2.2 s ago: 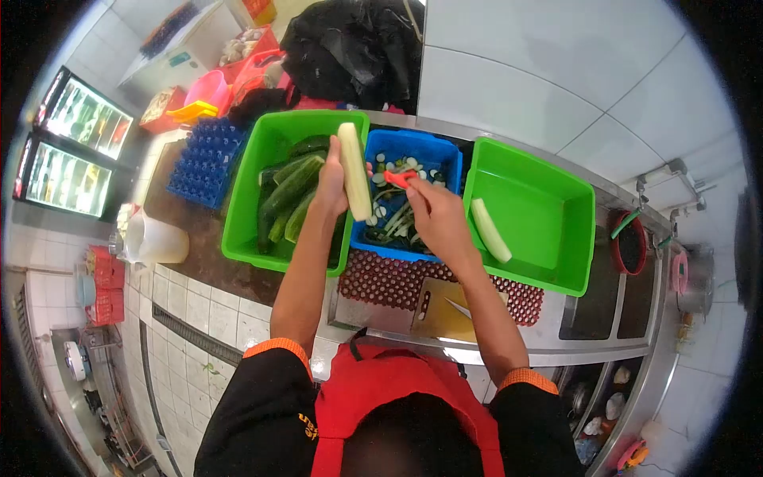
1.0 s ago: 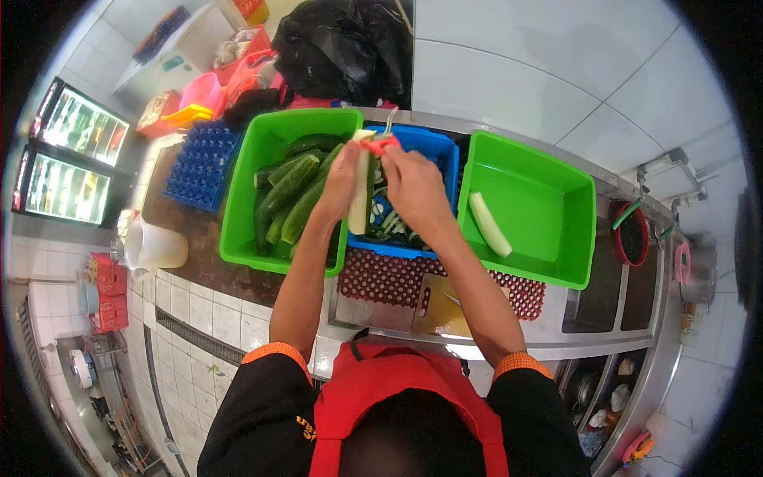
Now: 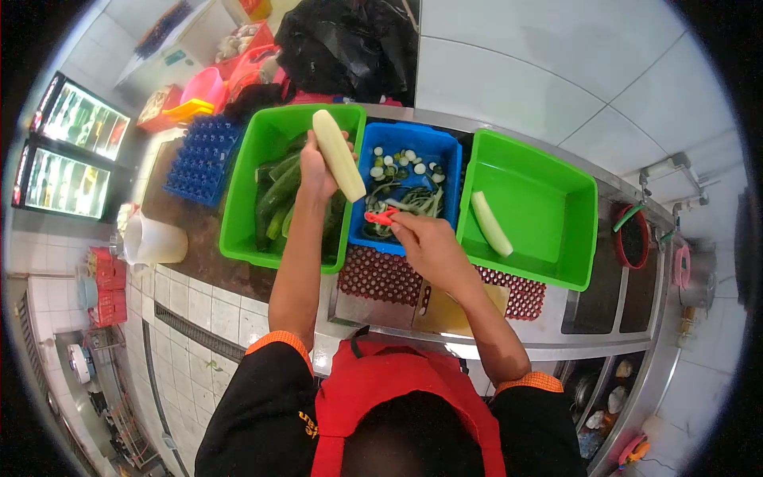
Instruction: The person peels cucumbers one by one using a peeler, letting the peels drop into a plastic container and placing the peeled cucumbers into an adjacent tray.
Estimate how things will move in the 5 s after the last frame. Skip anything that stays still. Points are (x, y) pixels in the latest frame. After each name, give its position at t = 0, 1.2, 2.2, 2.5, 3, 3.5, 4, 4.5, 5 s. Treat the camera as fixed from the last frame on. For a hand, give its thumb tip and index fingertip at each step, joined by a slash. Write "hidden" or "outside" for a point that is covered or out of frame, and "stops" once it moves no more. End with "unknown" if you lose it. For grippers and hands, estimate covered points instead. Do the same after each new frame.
red vegetable peeler: (381, 217) (548, 203) (387, 163) (385, 153) (367, 205) (387, 132) (365, 197) (372, 137) (392, 164)
pale peeled cucumber: (339, 155) (531, 217) (508, 218) stops
slightly curved cucumber: hidden hidden (365, 205) (370, 204) (337, 163) (375, 180) (336, 160) (368, 169) (362, 172)
left hand: (309, 129)/(340, 127) (440, 182)/(428, 161) (356, 189)/(378, 178) (360, 187)/(374, 177) (316, 151)/(339, 148) (361, 154)/(381, 159) (312, 144)/(341, 142) (350, 145)/(360, 136) (337, 144)/(374, 156)
right hand: (397, 225)/(397, 222) (524, 224)/(541, 208) (406, 189)/(402, 176) (402, 176)/(401, 163) (382, 226)/(380, 217) (400, 148)/(400, 138) (382, 211)/(379, 207) (387, 150)/(386, 142) (411, 180)/(409, 168)

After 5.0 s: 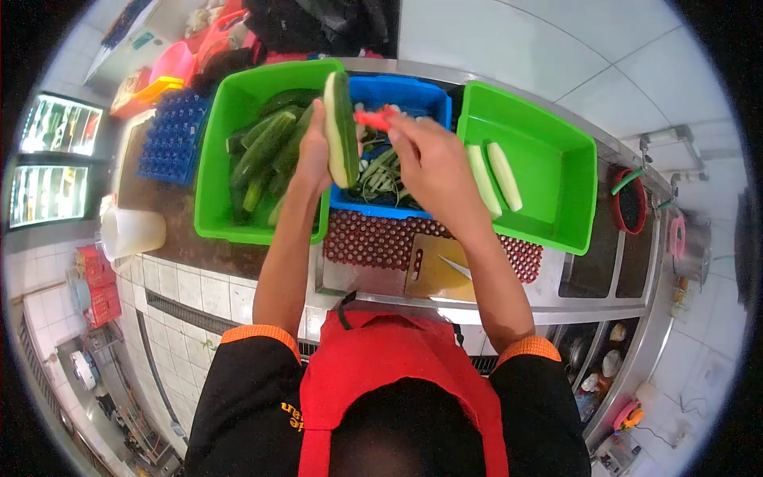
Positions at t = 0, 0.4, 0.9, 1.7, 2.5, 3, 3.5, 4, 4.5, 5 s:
red vegetable peeler: (374, 118) (352, 113) (365, 83) (353, 97) (383, 102) (355, 161) (349, 82) (368, 137) (360, 74) (353, 141)
slightly curved cucumber: (341, 130) (341, 134) (343, 132) (343, 134) (354, 138) (318, 121) (347, 134) (328, 120) (352, 129) (313, 113)
left hand: (310, 101)/(353, 112) (314, 108)/(345, 111) (320, 108)/(351, 112) (318, 110)/(341, 106) (332, 106)/(362, 119) (283, 101)/(317, 103) (322, 99)/(349, 98) (291, 95)/(329, 94) (332, 93)/(360, 94) (279, 96)/(313, 92)
right hand: (396, 136)/(394, 123) (373, 128)/(369, 116) (385, 97)/(384, 91) (372, 118)/(370, 108) (401, 120)/(403, 104) (369, 178)/(370, 170) (362, 98)/(364, 89) (384, 154)/(382, 145) (373, 91)/(374, 83) (370, 159)/(368, 149)

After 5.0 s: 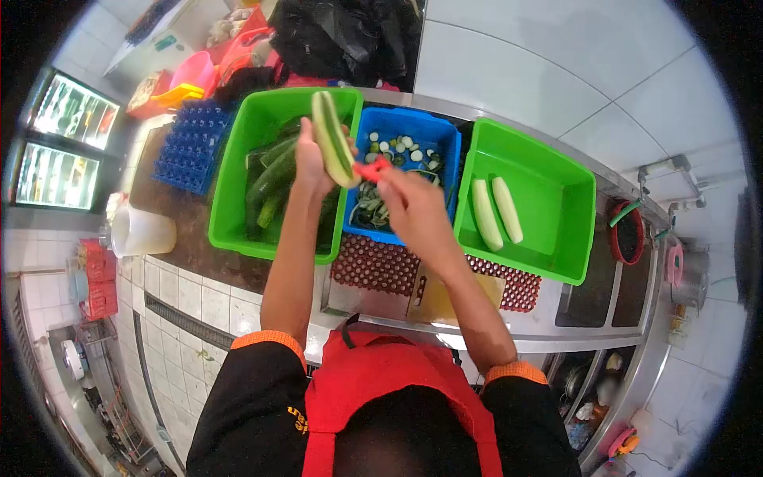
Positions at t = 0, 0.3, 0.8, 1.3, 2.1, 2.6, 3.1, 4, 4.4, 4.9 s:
red vegetable peeler: (372, 171) (373, 111) (373, 172) (363, 176) (385, 155) (378, 110) (368, 196) (406, 213) (429, 218) (437, 204)
slightly curved cucumber: (334, 140) (364, 163) (345, 144) (344, 149) (344, 156) (354, 166) (329, 132) (390, 190) (393, 182) (389, 166)
left hand: (303, 120)/(335, 120) (343, 129)/(365, 129) (320, 121)/(348, 123) (321, 124)/(345, 129) (326, 117)/(355, 127) (346, 121)/(369, 133) (299, 106)/(331, 106) (279, 115)/(288, 112) (401, 199)/(384, 181) (366, 138)/(393, 141)
right hand: (386, 188)/(385, 179) (384, 130)/(385, 121) (386, 188)/(384, 178) (375, 195)/(372, 185) (402, 171)/(398, 166) (388, 132)/(388, 123) (384, 210)/(380, 204) (419, 219)/(419, 217) (441, 229)/(438, 227) (446, 216)/(439, 216)

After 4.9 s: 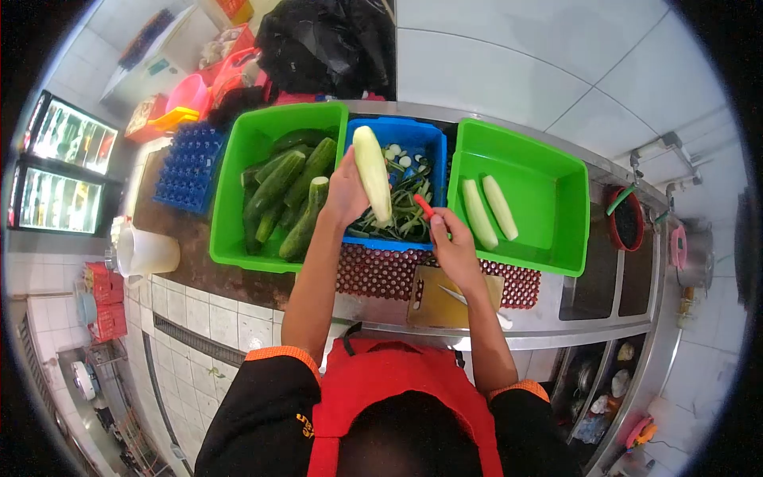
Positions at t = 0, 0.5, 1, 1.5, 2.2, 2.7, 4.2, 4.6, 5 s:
red vegetable peeler: (424, 206) (385, 202) (388, 159) (371, 129) (398, 197) (359, 155) (507, 188) (487, 165) hidden
slightly curved cucumber: (372, 173) (358, 166) (351, 166) (354, 175) (307, 155) (322, 178) (492, 199) hidden hidden
long dark green cucumber: (274, 184) (274, 184) (274, 184) (274, 184) (274, 184) (274, 184) hidden hidden (135, 332)
left hand: (351, 149)/(377, 149) (344, 143)/(363, 145) (328, 138)/(361, 144) (343, 145)/(359, 145) (283, 138)/(313, 126) (300, 146)/(340, 143) (276, 183)/(252, 176) (292, 196)/(276, 178) (193, 218)/(208, 200)
right hand: (434, 218)/(427, 219) (397, 215)/(397, 206) (402, 173)/(399, 163) (382, 143)/(383, 137) (409, 186)/(400, 198) (373, 172)/(374, 162) (497, 212)/(509, 188) (472, 178)/(477, 154) (404, 141)/(406, 126)

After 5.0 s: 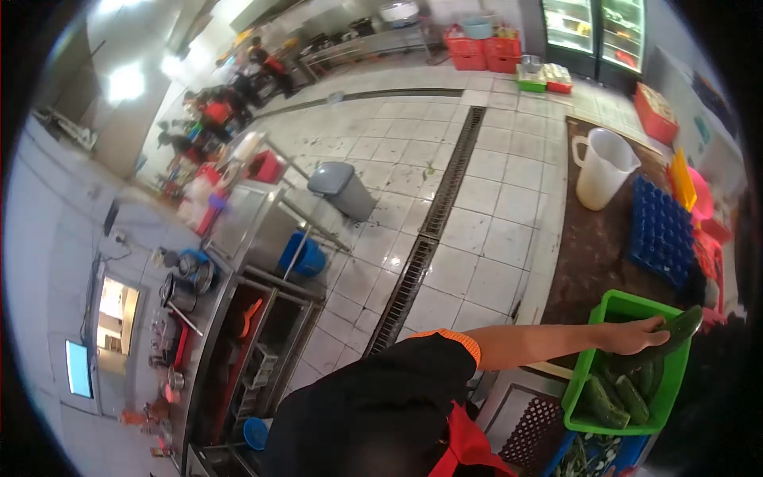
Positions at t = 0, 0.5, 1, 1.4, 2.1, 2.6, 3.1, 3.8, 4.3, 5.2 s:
red vegetable peeler: hidden hidden hidden hidden hidden hidden hidden hidden (614, 471) outside
long dark green cucumber: (658, 341) (645, 349) (641, 381) (631, 402) (624, 384) (625, 375) (630, 379) (625, 386) (636, 413) (614, 469)
left hand: (666, 337)/(664, 334) (657, 319)/(670, 339) (658, 366)/(657, 373) (652, 388)/(653, 386) (643, 361)/(649, 353) (645, 350)/(654, 352) (645, 361)/(652, 346) (647, 363)/(654, 356) (648, 397)/(659, 404) (618, 468)/(628, 455)
right hand: (615, 471)/(624, 470) (618, 463)/(636, 447) unknown

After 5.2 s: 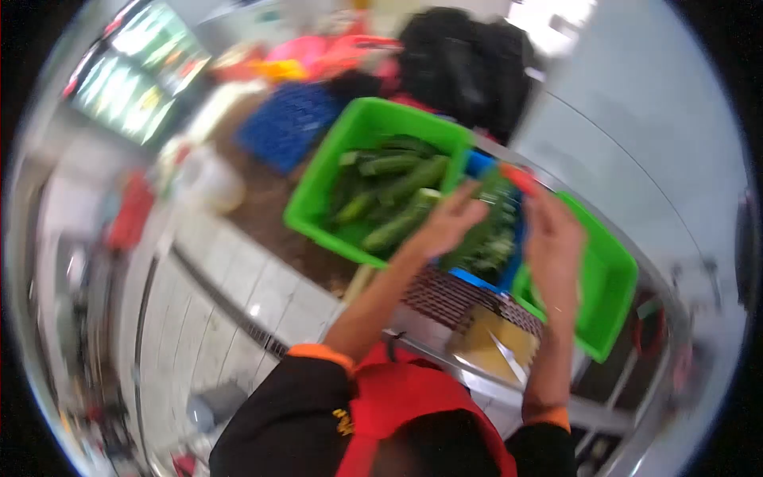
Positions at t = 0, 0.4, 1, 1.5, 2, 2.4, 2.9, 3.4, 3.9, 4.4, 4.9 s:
red vegetable peeler: (519, 179) (481, 214) (514, 172) (497, 173) (493, 182) (470, 202) (500, 145) (511, 217) (488, 169) (465, 215) (492, 149)
long dark green cucumber: (480, 215) (472, 176) (470, 196) (464, 196) (452, 183) (449, 176) (478, 196) (438, 171) (457, 201) (433, 177) (460, 197)
left hand: (483, 207)/(477, 188) (455, 150)/(472, 154) (455, 158)/(488, 185) (453, 160)/(478, 180) (435, 149)/(462, 168) (428, 140)/(460, 153) (465, 152)/(490, 168) (412, 141)/(444, 150) (441, 157)/(475, 183) (405, 141)/(444, 153) (451, 152)/(476, 167)
right hand: (534, 202)/(532, 182) (494, 231)/(494, 216) (526, 194)/(527, 179) (509, 195)/(507, 185) (502, 204)/(500, 192) (479, 220)/(478, 208) (515, 170)/(509, 155) (518, 231)/(518, 221) (503, 193)/(502, 177) (478, 236)/(475, 220) (504, 172)/(504, 159)

